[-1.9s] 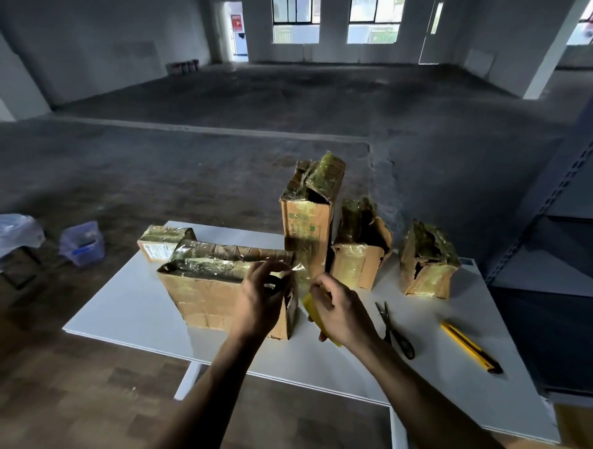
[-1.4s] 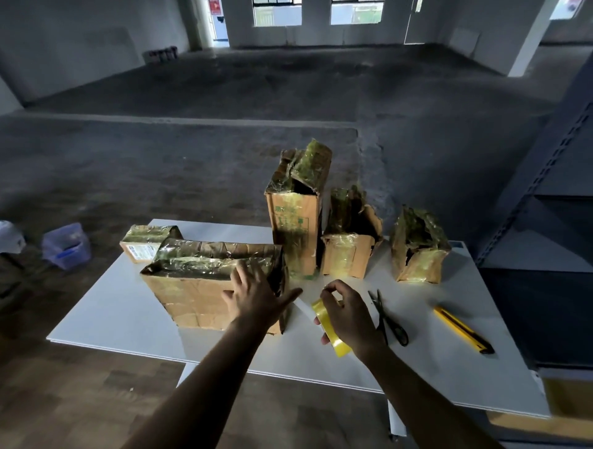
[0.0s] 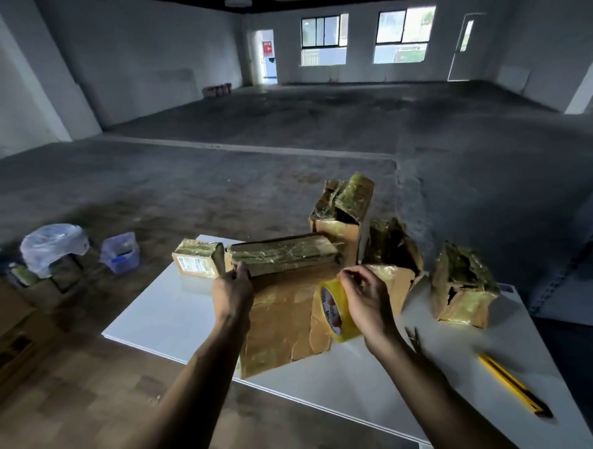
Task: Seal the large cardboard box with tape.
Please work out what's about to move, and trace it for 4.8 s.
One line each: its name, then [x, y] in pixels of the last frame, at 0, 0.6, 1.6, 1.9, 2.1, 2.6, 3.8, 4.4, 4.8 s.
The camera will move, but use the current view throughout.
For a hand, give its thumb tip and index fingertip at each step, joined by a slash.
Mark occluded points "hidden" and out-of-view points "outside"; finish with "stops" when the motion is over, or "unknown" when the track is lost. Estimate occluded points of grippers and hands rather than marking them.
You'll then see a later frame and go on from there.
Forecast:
large taped cardboard box: [283, 301] [237, 278] [246, 287] [246, 287] [246, 287] [243, 279] [244, 277] [245, 279] [251, 276]
yellow tape roll: [339, 310] [290, 314] [262, 307] [259, 303] [259, 297] [250, 295] [260, 307] [264, 328] [257, 321]
left hand: [240, 262]/[248, 276] [208, 265]/[229, 279] [247, 254]/[243, 253] [235, 253]/[226, 260] [231, 260]/[227, 265] [224, 262]/[227, 267] [238, 301]/[252, 269] [241, 309]/[247, 273] [248, 279]/[246, 273]
right hand: [341, 272]/[339, 272] [293, 275]/[292, 276] [256, 270]/[257, 271] [252, 269]/[260, 271] [257, 271]/[271, 293] [243, 260]/[255, 276] [253, 279]/[268, 296] [247, 295]/[270, 316] [250, 297]/[265, 318]

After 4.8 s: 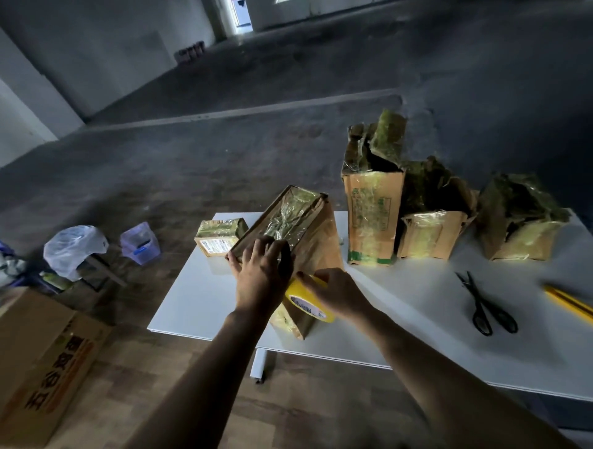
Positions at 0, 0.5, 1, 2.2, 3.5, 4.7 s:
black scissors: [483, 304] [483, 304] [483, 304] [483, 304] [483, 304] [418, 280]
left hand: [289, 255]/[285, 248] [284, 273]/[280, 249] [282, 277]/[280, 246] [289, 276]/[282, 282] [404, 280]/[396, 290] [423, 284]/[415, 300]
right hand: [296, 274]/[318, 293] [301, 276]/[311, 293] [297, 278]/[309, 283] [301, 281]/[313, 293] [427, 284]/[424, 291] [402, 298]/[422, 284]

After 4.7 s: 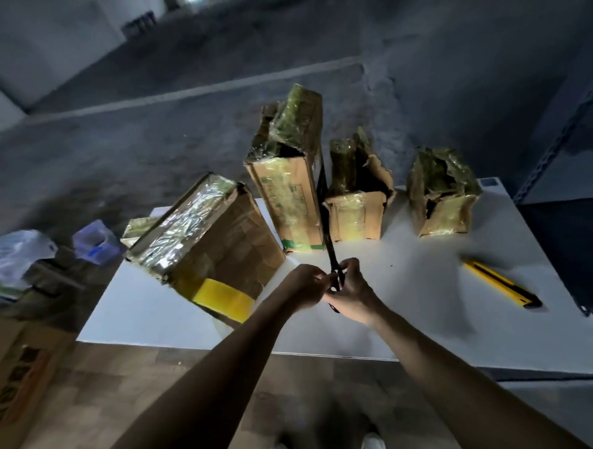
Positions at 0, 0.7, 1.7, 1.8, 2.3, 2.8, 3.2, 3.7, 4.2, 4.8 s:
yellow tape roll: [224, 300] [224, 300] [216, 294] [219, 294] [218, 290] [236, 292] [241, 292] [245, 294] [248, 294] [255, 278]
black scissors: [335, 268] [251, 273] [204, 315] [210, 311] [190, 309] [161, 342] [171, 347] [187, 332] [191, 332] [259, 321]
left hand: [334, 273]/[329, 290] [252, 274]/[247, 280] [226, 255]/[241, 245] [230, 264]/[234, 255] [224, 279]/[213, 276] [226, 275]/[232, 280] [229, 278]/[246, 276] [229, 280]/[247, 276] [228, 282]/[233, 289] [240, 271]/[254, 267]
right hand: [314, 289]/[336, 272] [250, 287]/[243, 266] [198, 295]/[193, 305] [203, 294]/[200, 303] [184, 297]/[178, 305] [138, 335]/[150, 341] [165, 335]/[156, 351] [180, 311]/[174, 322] [179, 324]/[178, 333] [250, 326]/[251, 325]

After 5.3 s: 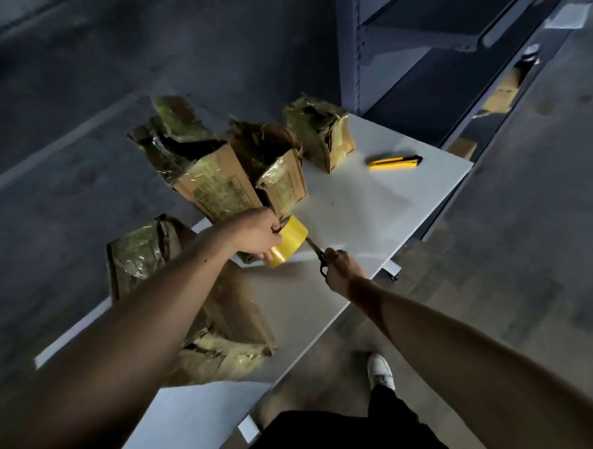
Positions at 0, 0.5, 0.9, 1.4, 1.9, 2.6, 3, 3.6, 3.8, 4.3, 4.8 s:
large taped cardboard box: [199, 301] [199, 301] [199, 301] [199, 301] [191, 311] [191, 313] [185, 332] [179, 380] [194, 370] [225, 311] [229, 306]
yellow tape roll: [287, 241] [305, 231] [335, 222] [332, 228] stops
left hand: [277, 236]/[276, 240] [301, 246]/[296, 243] [296, 227]/[291, 224] [264, 218]/[265, 221] [156, 296]/[124, 278] [138, 309]/[137, 301] [110, 321]/[132, 329] [136, 299]/[139, 308] [186, 281]/[183, 291] [229, 261]/[226, 247] [210, 273]/[204, 234]
right hand: [333, 267]/[328, 263] [316, 213]/[309, 233] [332, 237]/[325, 230] [283, 247]/[284, 247] [206, 293]/[202, 307] [181, 336]/[184, 303] [178, 314]/[196, 339] [173, 313]/[210, 325] [207, 295]/[243, 318] [261, 238]/[273, 250] [265, 235]/[232, 222]

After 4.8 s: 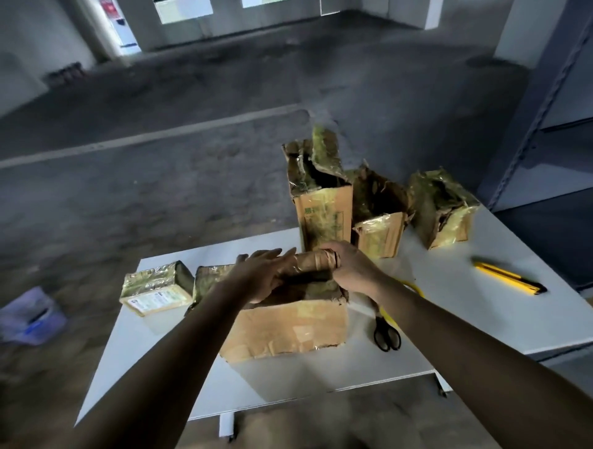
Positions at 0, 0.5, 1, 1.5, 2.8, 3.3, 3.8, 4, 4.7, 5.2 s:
left hand: [281, 276]/[294, 244] [286, 280]/[293, 240] [252, 262]/[255, 252] [230, 275]/[232, 267] [234, 276]/[237, 287] [245, 302]/[248, 265] [240, 291]/[243, 266] [241, 292]/[246, 266] [279, 280]/[268, 283] [271, 271]/[269, 274]
right hand: [339, 273]/[319, 246] [338, 275]/[315, 243] [304, 249]/[306, 246] [257, 275]/[263, 267] [264, 277]/[272, 272] [263, 276]/[272, 268] [280, 269]/[290, 264] [299, 263]/[318, 244] [338, 262]/[345, 272] [336, 258]/[338, 276]

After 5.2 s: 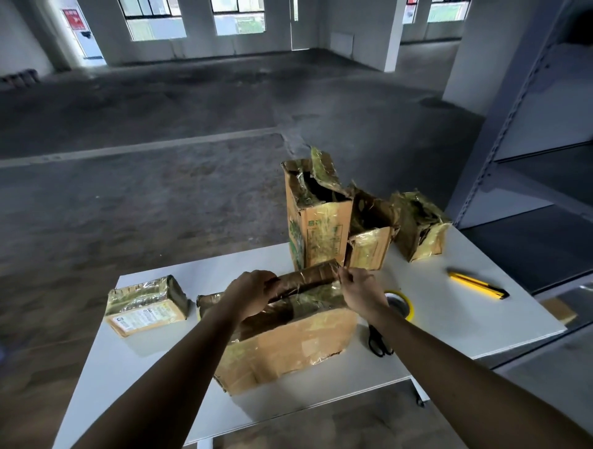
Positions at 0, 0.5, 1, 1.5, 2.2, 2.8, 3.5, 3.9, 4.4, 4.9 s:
yellow tape roll: [396, 307] [396, 307] [399, 302] [397, 282] [407, 247] [346, 255] [262, 263] [274, 257] [260, 249] [257, 254]
left hand: [279, 281]/[275, 284] [339, 260]/[337, 258] [376, 269]/[373, 271] [386, 268]/[379, 251] [393, 241]/[391, 236] [330, 219]/[332, 230] [235, 244]/[251, 243] [251, 255]/[252, 238] [256, 233]/[251, 229] [246, 232]/[255, 236]
right hand: [340, 267]/[341, 284] [371, 278]/[369, 285] [374, 312]/[384, 317] [389, 291]/[387, 279] [396, 242]/[388, 245] [342, 244]/[335, 245] [283, 226]/[276, 240] [312, 237]/[295, 248] [263, 264]/[264, 244] [268, 260]/[263, 264]

